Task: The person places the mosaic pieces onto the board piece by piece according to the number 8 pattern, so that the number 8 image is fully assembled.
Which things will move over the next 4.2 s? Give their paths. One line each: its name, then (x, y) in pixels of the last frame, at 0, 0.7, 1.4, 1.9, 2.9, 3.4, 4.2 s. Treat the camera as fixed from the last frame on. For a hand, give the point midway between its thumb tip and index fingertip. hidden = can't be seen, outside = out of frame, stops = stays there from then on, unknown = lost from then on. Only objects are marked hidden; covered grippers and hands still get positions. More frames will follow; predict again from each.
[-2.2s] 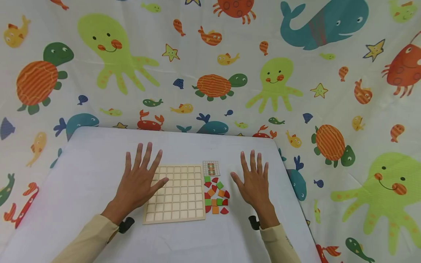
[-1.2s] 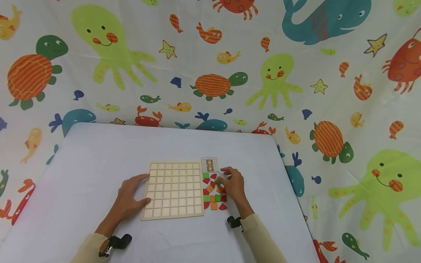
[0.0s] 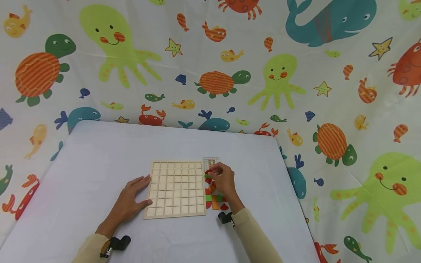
red quarter-circle tile: (207, 172) (176, 172) (170, 173) stops
right hand: (204, 172) (173, 171) (167, 172) (167, 172) (200, 171) (210, 181) (208, 189)

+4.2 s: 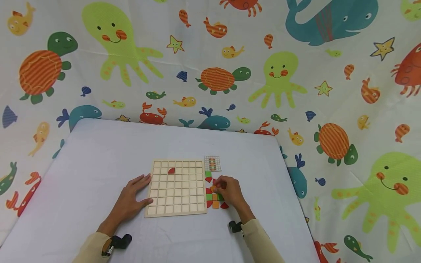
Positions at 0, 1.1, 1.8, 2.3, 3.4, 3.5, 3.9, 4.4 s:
orange square tile: (214, 188) (197, 173) (180, 171) stops
right hand: (209, 188) (195, 173) (177, 169) (175, 169) (197, 171) (200, 172) (207, 176) (209, 182)

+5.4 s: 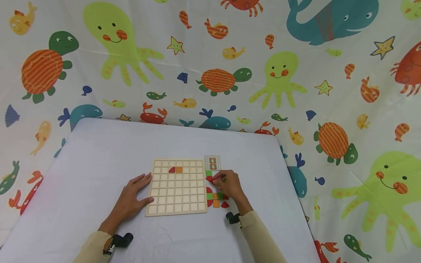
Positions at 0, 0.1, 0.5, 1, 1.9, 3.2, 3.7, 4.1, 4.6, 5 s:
red quarter-circle tile: (214, 180) (210, 178) (196, 172) (186, 169) stops
green square tile: (209, 173) (209, 173) (209, 173) (209, 173) (209, 173) (209, 173) (209, 174) (207, 173) (198, 171) (189, 171)
right hand: (209, 181) (207, 179) (194, 173) (183, 169) (182, 170) (205, 174) (206, 174) (205, 173) (195, 171) (187, 171)

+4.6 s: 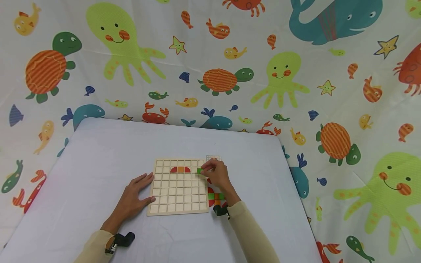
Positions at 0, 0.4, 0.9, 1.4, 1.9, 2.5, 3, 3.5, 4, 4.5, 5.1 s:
green square tile: (199, 171) (191, 171) (181, 173) (174, 175) stops
green square tile: (226, 182) (226, 182) (226, 182) (226, 182) (226, 182) (226, 182) (226, 181) (226, 181) (226, 182) (223, 180) (207, 176)
right hand: (197, 171) (188, 171) (178, 174) (171, 175) (170, 176) (184, 176) (209, 176) (223, 179) (223, 182) (222, 179) (206, 174)

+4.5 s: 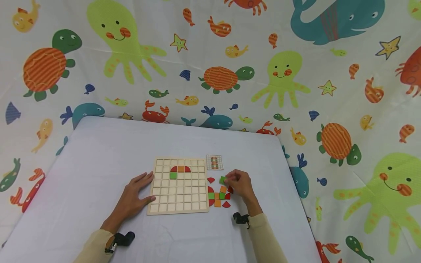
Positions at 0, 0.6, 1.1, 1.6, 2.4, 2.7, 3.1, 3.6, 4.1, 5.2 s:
green square tile: (223, 180) (207, 175) (193, 175) (188, 175) stops
red quarter-circle tile: (210, 180) (210, 180) (210, 180) (210, 180) (210, 180) (210, 180) (211, 180) (209, 177) (191, 176) (173, 182)
right hand: (222, 179) (206, 174) (190, 174) (185, 175) (198, 172) (207, 172) (207, 180) (206, 178) (188, 177) (171, 184)

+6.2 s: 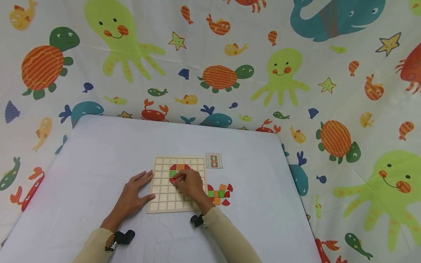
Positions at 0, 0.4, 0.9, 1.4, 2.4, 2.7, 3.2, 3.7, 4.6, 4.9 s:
orange square tile: (223, 188) (223, 188) (223, 187) (222, 187) (219, 187) (213, 184) (200, 181) (185, 179) (180, 181) (180, 181)
right hand: (169, 181) (177, 179) (202, 179) (219, 185) (217, 187) (211, 184) (198, 181) (183, 178) (177, 181) (179, 179)

